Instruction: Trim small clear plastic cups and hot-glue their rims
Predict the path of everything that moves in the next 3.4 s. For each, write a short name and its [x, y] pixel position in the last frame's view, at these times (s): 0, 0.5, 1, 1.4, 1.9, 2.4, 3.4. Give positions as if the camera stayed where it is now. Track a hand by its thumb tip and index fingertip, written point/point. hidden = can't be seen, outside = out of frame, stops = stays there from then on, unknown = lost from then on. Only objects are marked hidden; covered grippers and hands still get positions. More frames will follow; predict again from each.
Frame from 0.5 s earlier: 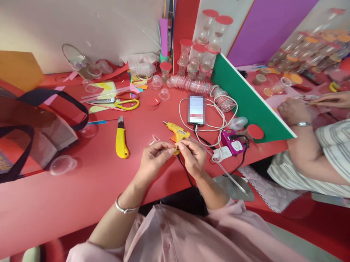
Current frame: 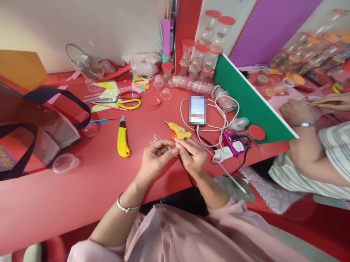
small clear plastic piece: [176, 146] [174, 145] [173, 145] [172, 145] [170, 146] [167, 148] [173, 146]
left hand: [178, 150]/[175, 145] [178, 150]/[175, 146] [177, 149]/[174, 146] [174, 147]/[174, 147] [170, 148]/[173, 151] [168, 149]/[169, 154] [172, 149]/[173, 149]
right hand: [179, 146]/[173, 139] [177, 148]/[171, 139] [176, 148]/[171, 140] [175, 149]/[170, 139] [172, 151]/[168, 140] [170, 153]/[167, 144] [173, 150]/[172, 138]

